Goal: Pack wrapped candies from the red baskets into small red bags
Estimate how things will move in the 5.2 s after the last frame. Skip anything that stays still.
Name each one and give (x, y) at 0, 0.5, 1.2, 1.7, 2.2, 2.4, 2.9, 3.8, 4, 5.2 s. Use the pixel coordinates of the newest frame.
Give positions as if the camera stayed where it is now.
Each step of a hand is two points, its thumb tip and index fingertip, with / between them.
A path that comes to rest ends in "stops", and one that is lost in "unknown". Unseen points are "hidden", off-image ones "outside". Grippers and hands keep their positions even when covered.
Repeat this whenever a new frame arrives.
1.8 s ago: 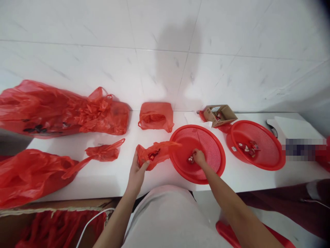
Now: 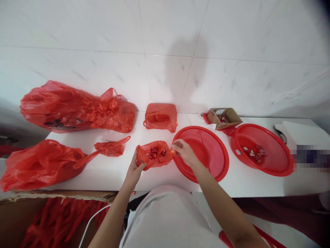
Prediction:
small red plastic bag: (155, 154) (152, 158) (151, 156) (153, 156) (143, 165) (148, 165) (162, 164) (160, 169) (162, 164) (153, 167)
round red plastic basket: (201, 154) (201, 154) (203, 156) (213, 157) stops
handful of wrapped candies: (174, 151) (152, 158) (153, 156) (153, 156) hidden hidden hidden (173, 167) (171, 164) hidden
left hand: (146, 163)/(138, 147) (140, 164)/(134, 151) (135, 158)/(133, 157) (141, 160)/(140, 155) (130, 166)/(131, 161) (133, 164)/(135, 162) (146, 165)/(146, 150) (137, 167)/(136, 172) (139, 169)/(139, 173) (160, 153)/(163, 158)
right hand: (173, 146)/(172, 145) (167, 162)/(165, 162) (227, 171)/(232, 169) (167, 162)/(165, 158) (157, 154)/(152, 155) (156, 153)/(149, 152) (184, 157)/(183, 162) (176, 159)/(172, 154) (180, 155)/(177, 147) (159, 156)/(155, 150)

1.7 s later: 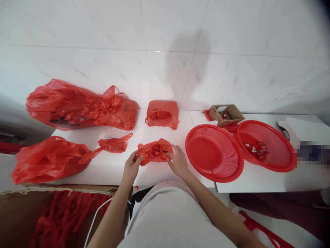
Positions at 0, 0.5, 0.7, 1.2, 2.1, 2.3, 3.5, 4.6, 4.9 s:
small red plastic bag: (155, 152) (148, 159) (153, 160) (166, 159) (164, 164) (166, 159) (160, 159) (168, 163) (153, 153)
handful of wrapped candies: (156, 152) hidden hidden hidden (176, 161) (174, 159) hidden hidden hidden
left hand: (144, 155)/(143, 150) (134, 161)/(134, 157) (137, 159)/(138, 157) (149, 158)/(149, 145) (141, 161)/(140, 166) (143, 163)/(142, 167) (163, 148)/(165, 153) (161, 158)/(167, 152) (139, 152)/(141, 156)
right hand: (169, 157)/(167, 154) (160, 149)/(155, 150) (159, 148)/(152, 147) (186, 153)/(185, 157) (178, 153)/(174, 148) (183, 150)/(179, 142) (162, 151)/(158, 145) (168, 152)/(169, 159) (181, 143)/(184, 150)

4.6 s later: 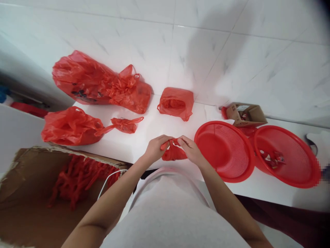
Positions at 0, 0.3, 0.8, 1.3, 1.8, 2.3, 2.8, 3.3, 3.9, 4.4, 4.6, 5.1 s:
small red plastic bag: (174, 151) (160, 139) (171, 120) (168, 137) (169, 132) (166, 133) (147, 122) (127, 117) (125, 112) stops
red bag of spare bags: (176, 103) (176, 103) (176, 103) (176, 103) (176, 103) (176, 103) (176, 103) (176, 103) (176, 103) (176, 103) (173, 100) (185, 97)
left hand: (169, 144)/(176, 140) (148, 135)/(149, 139) (157, 116)/(160, 121) (161, 130)/(159, 120) (167, 130)/(166, 129) (154, 129)/(155, 126) (124, 131)/(128, 129) (126, 127)/(128, 126) (129, 121)/(130, 117) (157, 121)/(159, 115) (162, 116)/(162, 110) (172, 105)/(171, 100)
right hand: (178, 140)/(177, 146) (192, 134)/(193, 142) (199, 114)/(197, 121) (176, 131)/(176, 125) (179, 129)/(175, 127) (173, 132)/(172, 131) (150, 117)/(150, 118) (151, 123)/(150, 125) (187, 127)/(185, 129) (176, 105)/(175, 101) (176, 104)/(176, 98) (193, 85)/(188, 83)

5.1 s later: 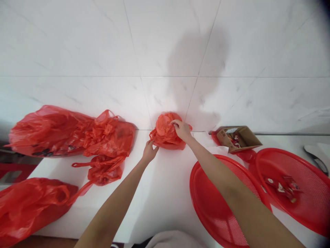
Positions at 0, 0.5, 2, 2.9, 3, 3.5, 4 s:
small red plastic bag: (166, 126) (165, 129) (161, 194) (174, 169) (156, 170) (135, 193) (159, 198)
round red plastic basket: (293, 186) (293, 186) (299, 189) (222, 161) (197, 163) (211, 173) (215, 180)
red bag of spare bags: (169, 138) (170, 143) (174, 157) stops
handful of wrapped candies: (285, 188) (285, 188) (285, 188) (222, 158) (201, 160) (215, 169) (223, 183)
left hand: (158, 146)/(156, 140) (168, 143)/(165, 137) (159, 198)/(159, 199) (162, 175)/(165, 175) (149, 181)/(151, 180) (142, 197)/(143, 195) (177, 235)/(179, 228)
right hand: (176, 124)/(170, 123) (179, 130)/(175, 128) (285, 206)/(294, 215) (252, 221)/(245, 211) (228, 218)/(222, 210) (221, 214)/(219, 205) (172, 222)/(167, 213)

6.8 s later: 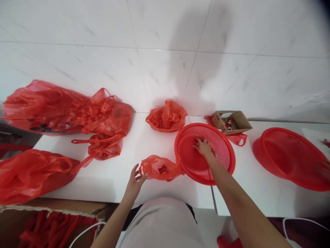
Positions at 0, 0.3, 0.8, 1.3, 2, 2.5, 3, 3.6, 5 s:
small red plastic bag: (160, 168) (160, 168) (161, 169) (157, 169) (160, 172) (161, 171) (156, 174) (154, 179) (138, 215)
handful of wrapped candies: (199, 144) (199, 141) (183, 151) (157, 169) (155, 177) (157, 177) (152, 178) (153, 184) hidden
left hand: (147, 171)/(138, 164) (146, 172)/(139, 165) (148, 174)/(144, 169) (148, 172)/(147, 171) (148, 173)/(147, 171) (146, 173)/(148, 169) (142, 175)/(143, 170) (132, 179)/(133, 179) (152, 214)/(157, 196)

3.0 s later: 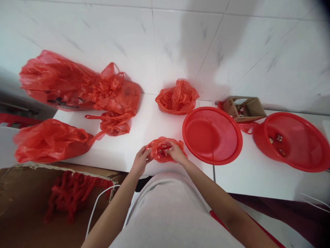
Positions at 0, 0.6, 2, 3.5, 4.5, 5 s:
small red plastic bag: (164, 150) (162, 153) (154, 172) (160, 168) (154, 162) (169, 162)
left hand: (152, 148)/(153, 146) (144, 150)/(143, 152) (166, 173)/(169, 162) (156, 162)/(163, 157) (154, 159)/(158, 155) (154, 175)/(161, 184)
right hand: (166, 151)/(163, 143) (182, 157)/(178, 156) (158, 163)/(148, 158) (165, 164)/(163, 161) (162, 151)/(156, 152) (198, 133)/(199, 140)

